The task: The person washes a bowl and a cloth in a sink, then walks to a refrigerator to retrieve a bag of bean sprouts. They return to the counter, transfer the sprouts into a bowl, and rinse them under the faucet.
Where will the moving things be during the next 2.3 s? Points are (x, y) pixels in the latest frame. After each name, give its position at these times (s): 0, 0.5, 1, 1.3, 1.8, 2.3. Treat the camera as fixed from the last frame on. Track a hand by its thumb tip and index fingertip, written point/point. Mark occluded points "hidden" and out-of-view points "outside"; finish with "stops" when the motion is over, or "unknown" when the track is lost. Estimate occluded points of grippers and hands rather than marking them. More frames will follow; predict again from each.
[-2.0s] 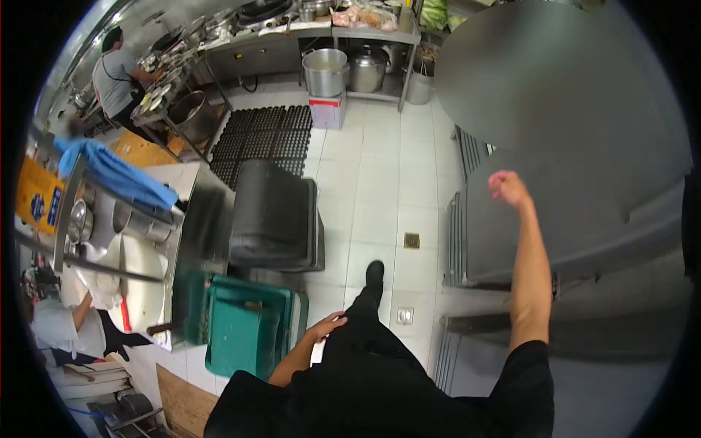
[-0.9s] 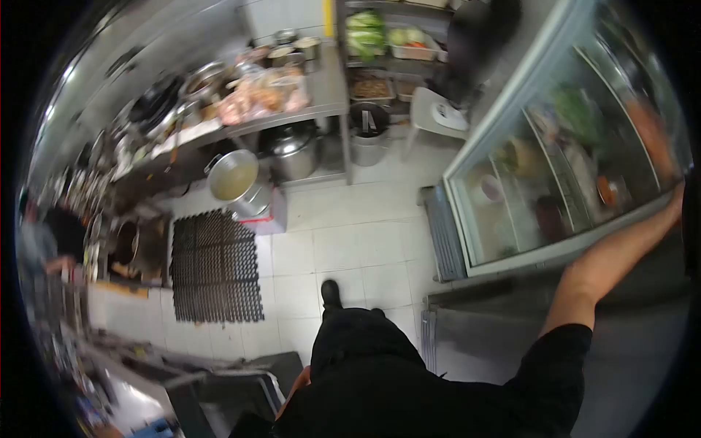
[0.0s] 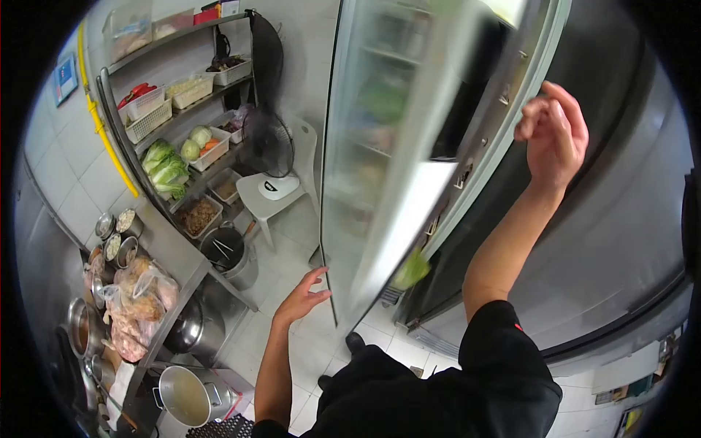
glass refrigerator door: (389, 153) (221, 211) (238, 262) (226, 285) (236, 256) (245, 157)
bag of green lettuce: (411, 269) (411, 269) (411, 269) (357, 292) (366, 234) (366, 265)
left hand: (325, 292)/(324, 272) (252, 283)/(231, 268) (205, 263)/(202, 263) (214, 275)/(198, 273) (185, 268)/(173, 270) (249, 273)/(221, 268)
right hand: (557, 110)/(546, 83) (446, 150)/(440, 150) (378, 323)/(380, 325) (373, 321)/(381, 326) (384, 297)/(382, 289) (368, 282)/(353, 262)

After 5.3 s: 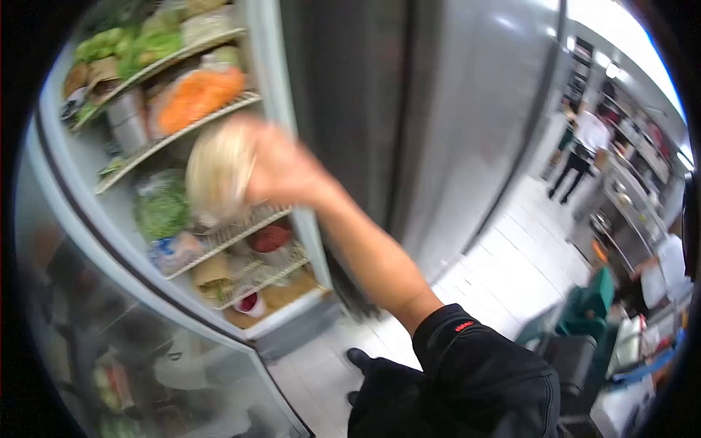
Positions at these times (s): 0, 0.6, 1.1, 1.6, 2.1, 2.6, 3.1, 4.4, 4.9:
small plastic bag of bean sprouts: hidden hidden (542, 257) (591, 217) (602, 199) (608, 197) (629, 207) (638, 191) (635, 193)

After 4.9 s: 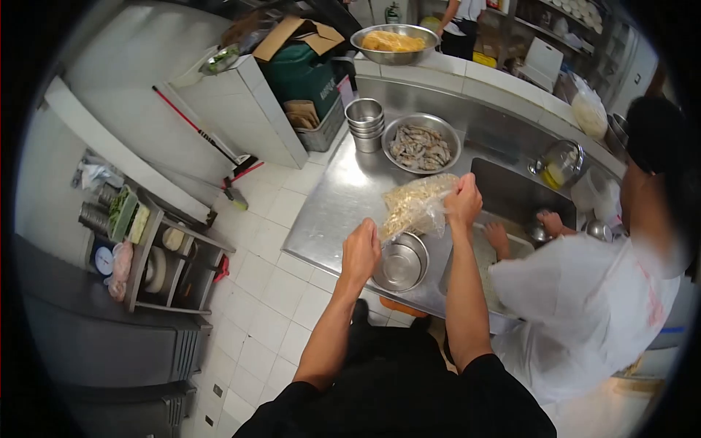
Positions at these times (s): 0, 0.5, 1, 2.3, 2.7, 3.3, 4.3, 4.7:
small plastic bag of bean sprouts: (411, 214) (404, 233) (404, 230) (401, 253) (418, 256) (422, 239) (385, 259) (363, 201)
left hand: (374, 235)/(372, 234) (373, 217)/(383, 209) (384, 216)/(385, 216) (374, 221)/(389, 227) (389, 255)/(394, 243) (385, 221)/(387, 224) (378, 244)/(377, 230) (349, 208)/(340, 197)
right hand: (457, 185)/(458, 185) (424, 211)/(424, 203) (429, 214)/(423, 213) (406, 242)/(402, 236) (415, 239)/(414, 236) (432, 225)/(426, 222) (384, 250)/(378, 230) (473, 199)/(471, 195)

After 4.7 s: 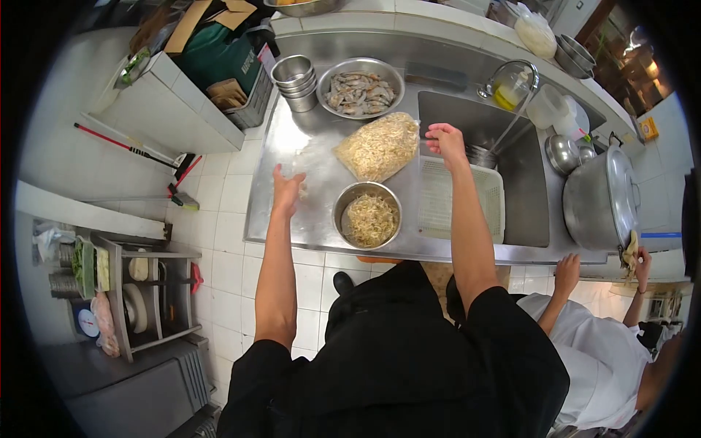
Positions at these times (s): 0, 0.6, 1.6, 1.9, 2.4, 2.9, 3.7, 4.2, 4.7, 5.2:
small plastic bag of bean sprouts: (312, 162) (296, 169) stops
large plastic bag of bean sprouts: (379, 147) (412, 138) (409, 139) (414, 141) (409, 144) stops
left hand: (300, 174)/(288, 166) (408, 132)/(407, 100) (403, 137)/(403, 127) (403, 130)/(401, 124) (402, 138)/(402, 132) (397, 150)/(398, 142) (401, 142)/(401, 140) (397, 141)/(398, 137) (395, 136)/(398, 139) (394, 138)/(393, 135)
right hand: (431, 132)/(427, 129) (415, 124)/(407, 114) (414, 134)/(417, 127) (414, 131)/(412, 127) (412, 135)/(409, 128) (422, 141)/(419, 137) (413, 139)/(410, 134) (411, 135)/(407, 130) (410, 141)/(411, 133) (412, 118)/(408, 116)

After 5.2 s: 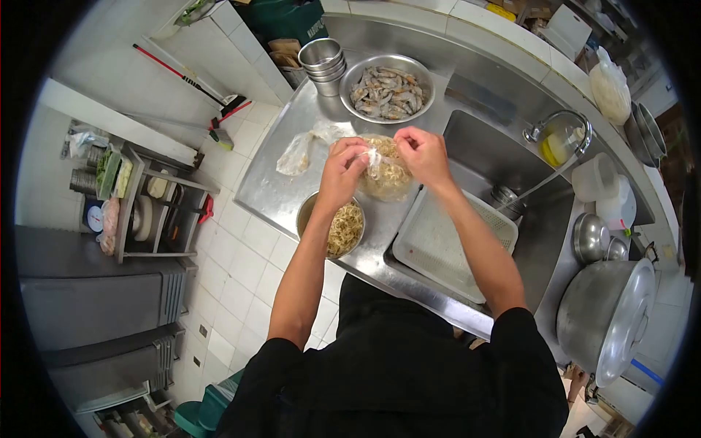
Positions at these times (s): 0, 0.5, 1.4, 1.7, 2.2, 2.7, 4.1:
large plastic bag of bean sprouts: (384, 170) (384, 174) (391, 165) (394, 161) (394, 157) (381, 170) (388, 171)
right hand: (400, 141)/(397, 137) (387, 161)/(381, 150) (491, 127)/(488, 127) (538, 141)/(536, 143) (457, 130)/(458, 124) (391, 156)/(389, 151) (392, 158)/(393, 150)

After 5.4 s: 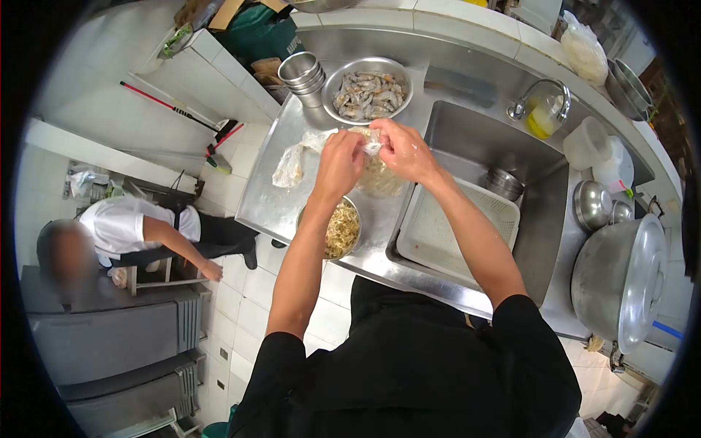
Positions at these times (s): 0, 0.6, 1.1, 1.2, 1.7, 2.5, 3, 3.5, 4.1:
large plastic bag of bean sprouts: (378, 168) (368, 169) (364, 167) (362, 169) (346, 185) (330, 196) (359, 169) (347, 156) (316, 129)
left hand: (354, 149)/(357, 139) (329, 142)/(322, 144) (334, 154)/(329, 154) (329, 149)/(328, 155) (323, 134)/(330, 134) (299, 144)/(300, 147) (316, 128)/(319, 133) (302, 105)/(304, 108) (279, 107)/(279, 108)
right hand: (386, 144)/(378, 126) (383, 143)/(386, 137) (374, 134)/(369, 130) (378, 132)/(374, 129) (347, 159)/(348, 162) (339, 193)/(337, 191) (366, 137)/(351, 130) (347, 133)/(338, 121) (312, 118)/(313, 111)

